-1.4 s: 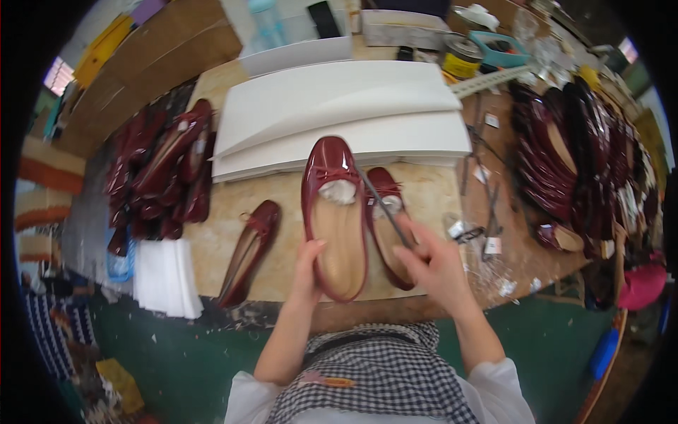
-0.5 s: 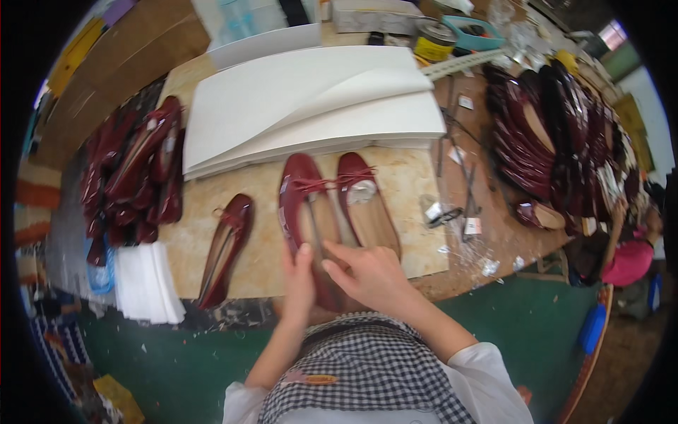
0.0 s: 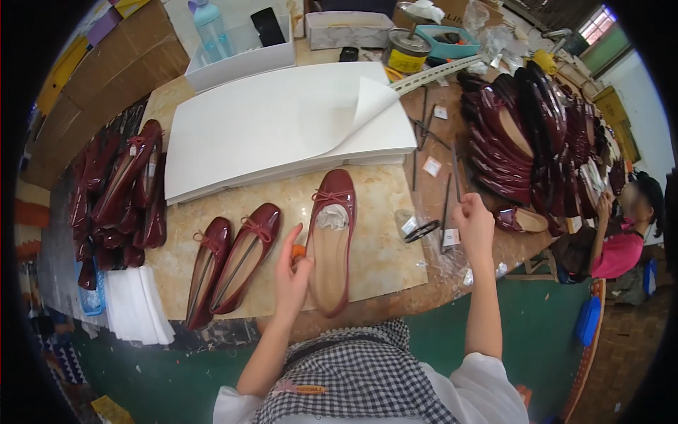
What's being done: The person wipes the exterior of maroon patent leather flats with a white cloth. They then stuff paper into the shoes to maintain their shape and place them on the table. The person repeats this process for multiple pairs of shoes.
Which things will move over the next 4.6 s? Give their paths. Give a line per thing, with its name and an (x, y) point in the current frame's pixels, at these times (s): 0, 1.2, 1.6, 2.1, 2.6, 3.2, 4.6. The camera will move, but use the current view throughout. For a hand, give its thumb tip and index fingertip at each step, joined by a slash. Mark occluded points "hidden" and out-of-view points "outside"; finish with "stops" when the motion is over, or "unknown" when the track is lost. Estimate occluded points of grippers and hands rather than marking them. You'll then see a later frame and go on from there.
maroon patent flat shoe: (208, 271) (201, 274) (96, 216) hidden hidden hidden hidden
maroon patent flat shoe: (246, 259) (245, 251) (108, 227) hidden hidden hidden hidden
maroon patent flat shoe: (332, 243) (278, 285) (126, 239) hidden hidden hidden hidden
maroon patent flat shoe: hidden hidden hidden hidden (504, 130) (284, 242) (253, 257)
maroon patent flat shoe: hidden hidden hidden hidden hidden (361, 193) (295, 210)
thin black support stick: (458, 175) (275, 291) hidden hidden hidden hidden hidden
white stuffing paper: (281, 117) (281, 117) (281, 117) (281, 117) (281, 117) (281, 117) (333, 261)
left hand: (311, 250)/(307, 226) (257, 290)/(238, 257) (117, 258)/(103, 243) (59, 219)/(64, 219) (124, 193)/(124, 169) (286, 261)/(287, 238) (327, 254)/(321, 222)
right hand: (451, 204)/(455, 199) (386, 246)/(380, 230) (391, 234)/(387, 224) (424, 243)/(424, 234) (507, 171)/(512, 157) (337, 258)/(347, 238) (346, 288)/(343, 239)

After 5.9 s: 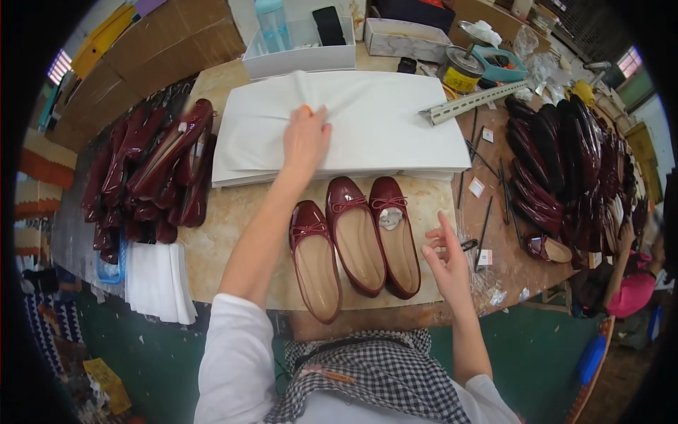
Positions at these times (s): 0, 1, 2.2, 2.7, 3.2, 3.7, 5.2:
maroon patent flat shoe: (315, 261) (315, 261) (315, 261) (310, 246) (316, 254) (316, 256) (320, 226)
thin black support stick: hidden hidden hidden hidden hidden (516, 213) (484, 214)
white stuffing paper: (334, 120) (355, 224) stops
white stuffing paper: hidden (337, 122) (374, 310) (321, 260) (317, 238) (305, 237) (320, 201)
left hand: (336, 129)/(330, 117) (386, 292)/(375, 290) (351, 273)/(357, 253) (349, 304)/(342, 302) (358, 309)/(349, 307) (299, 276)/(290, 250) (291, 244)/(312, 223)
right hand: (427, 249)/(442, 215) (359, 229)/(356, 209) (371, 271)/(369, 231) (325, 255)/(323, 247) (322, 232)/(326, 202) (514, 223)/(516, 220) (472, 236)/(473, 228)

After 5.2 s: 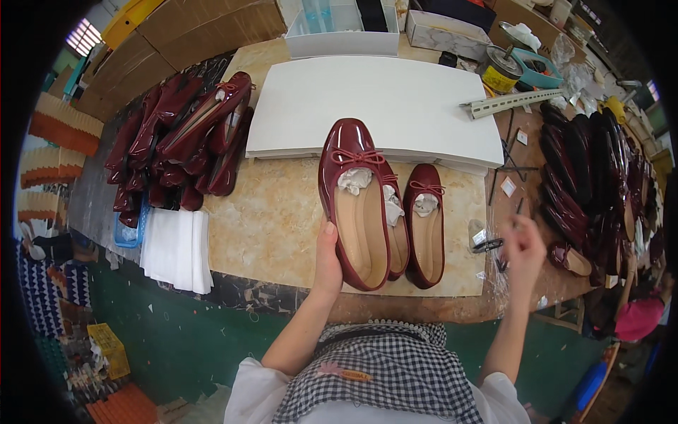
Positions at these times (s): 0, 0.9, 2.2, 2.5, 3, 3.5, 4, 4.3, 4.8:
maroon patent flat shoe: (354, 205) (322, 226) (280, 219) stops
maroon patent flat shoe: (394, 220) (394, 220) (373, 223) (347, 229) (361, 231) stops
thin black support stick: (517, 212) (324, 238) (268, 227) stops
thin black support stick: hidden (537, 236) (396, 210) (356, 241) hidden hidden hidden hidden hidden
white stuffing paper: (393, 207) (393, 207) (385, 200) (374, 212) (376, 240) stops
white stuffing paper: (355, 180) (323, 194) hidden hidden hidden hidden hidden hidden hidden
black thread snips: (487, 246) (487, 246) (487, 246) (487, 246) (506, 252) (458, 232) (393, 208) (395, 210) (400, 200)
left hand: (321, 221)/(344, 203) (307, 240)/(320, 236) (351, 242)/(356, 214) (353, 248)/(346, 224) (356, 256)/(346, 220) (375, 219)/(369, 206) stops
right hand: (502, 233)/(503, 226) (418, 252)/(418, 233) (395, 241)/(400, 222) (468, 258)/(467, 239) (507, 240)/(511, 234) (408, 219)/(410, 196) (401, 217)/(405, 195) (399, 216)/(405, 207) (400, 210)/(407, 201)

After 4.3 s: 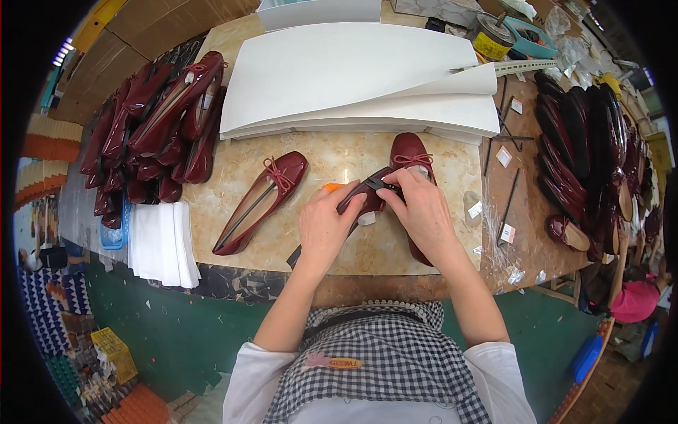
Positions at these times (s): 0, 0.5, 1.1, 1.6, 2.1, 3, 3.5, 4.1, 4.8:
maroon patent flat shoe: (354, 207) (354, 206) (316, 189) (299, 218) (299, 218) (325, 205) hidden hidden hidden
maroon patent flat shoe: (414, 185) (414, 185) (414, 185) (392, 205) (352, 180) (344, 246) hidden hidden hidden
maroon patent flat shoe: hidden hidden hidden hidden hidden hidden hidden (616, 184) (590, 236)
thin black support stick: (507, 207) (507, 207) (507, 207) (533, 183) (378, 194) (333, 249) hidden hidden hidden
white stuffing paper: (417, 177) (417, 177) (417, 177) (386, 169) (354, 157) hidden hidden hidden hidden
black thread snips: (381, 184) (386, 174) (487, 214) (490, 231) stops
left hand: (362, 198)/(353, 184) (357, 195)/(350, 184) (373, 207)/(364, 173) (381, 209)/(394, 194) (341, 199)/(345, 179) (318, 234)/(316, 201) (101, 102)/(95, 99) (287, 90)/(307, 62) (511, 261)/(523, 225)
right hand: (386, 191)/(392, 180) (386, 184)/(394, 174) (493, 213)/(498, 209) (523, 209)/(527, 205) (403, 237)/(395, 213) (462, 236)/(458, 221) (463, 242)/(462, 226) (616, 194)/(617, 191) (610, 196)/(610, 191)

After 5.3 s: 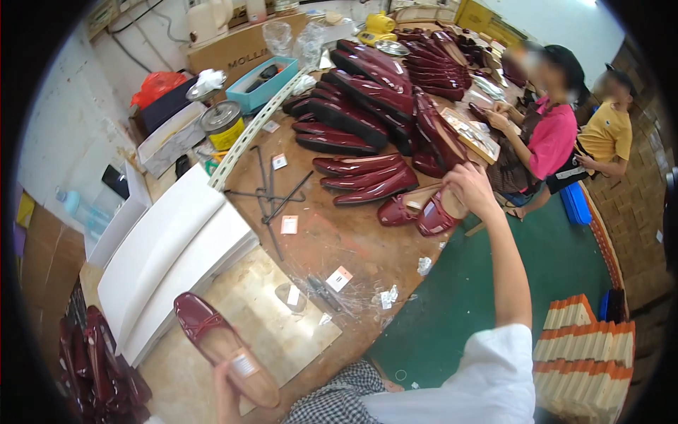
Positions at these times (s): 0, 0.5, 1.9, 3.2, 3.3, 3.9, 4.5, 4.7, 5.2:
maroon patent flat shoe: (226, 350) (195, 378) stops
maroon patent flat shoe: (443, 209) (320, 286) (220, 354) (220, 354) (220, 354) (220, 354) (224, 346) (218, 345) (217, 346)
maroon patent flat shoe: (406, 207) (352, 240) (259, 328) stops
white stuffing paper: (164, 249) (164, 249) (336, 296) (254, 308) stops
white stuffing paper: hidden hidden (151, 280) (146, 280) (160, 278) (221, 350) (218, 343) (213, 336) (211, 337)
white stuffing paper: hidden hidden hidden hidden hidden (155, 275) (155, 275) (155, 275) (175, 288)
left hand: (224, 360)/(231, 340) (148, 322)/(123, 303) (242, 316)/(236, 310) (174, 283)/(162, 274) (194, 294)/(184, 288) (201, 357)/(208, 338) (285, 369)/(257, 357) (272, 365)/(247, 353) (209, 326)/(203, 319)
right hand: (452, 187)/(446, 184) (361, 269)/(352, 263) (327, 314)/(322, 287) (280, 314)/(270, 282) (278, 310)/(273, 278) (239, 351)/(217, 326) (226, 341)/(212, 318) (217, 326)/(201, 304) (252, 331)/(249, 295)

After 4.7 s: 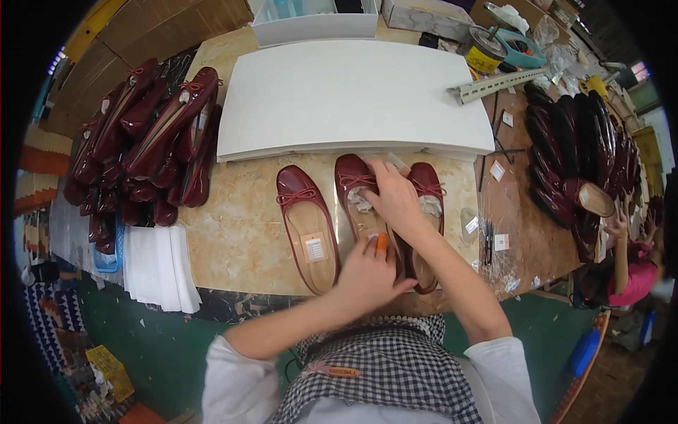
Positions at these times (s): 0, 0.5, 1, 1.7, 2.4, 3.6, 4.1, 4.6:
maroon patent flat shoe: (308, 228) (308, 228) (308, 228) (313, 218) (319, 220) (331, 201) (240, 232) (240, 232)
maroon patent flat shoe: (363, 212) (369, 213) (369, 213) (369, 213) (369, 213) (369, 213) (369, 213) (346, 201)
thin black support stick: hidden hidden hidden hidden (509, 153) (337, 200) (230, 243) (230, 243)
thin black support stick: hidden hidden hidden hidden hidden hidden (496, 144) (392, 228)
white stuffing paper: (361, 198) (362, 198) (364, 199) (364, 199) (364, 199) (364, 199) (364, 199) (341, 176)
white stuffing paper: (352, 95) (400, 128) (331, 259) (307, 213) (322, 198) (331, 165) hidden hidden
left hand: (406, 269)/(384, 240) (408, 193)/(404, 180) (310, 234)/(303, 201) (361, 275)/(340, 246) (293, 242)/(331, 232) (321, 243)/(324, 209) (323, 240)/(310, 211) (333, 227)/(340, 206)
right hand: (369, 192)/(373, 161) (441, 229)/(449, 195) (343, 284)/(327, 226) (308, 222)/(298, 188) (503, 145)/(500, 147) (357, 243)/(356, 216) (505, 160)/(509, 158) (422, 282)/(424, 243)

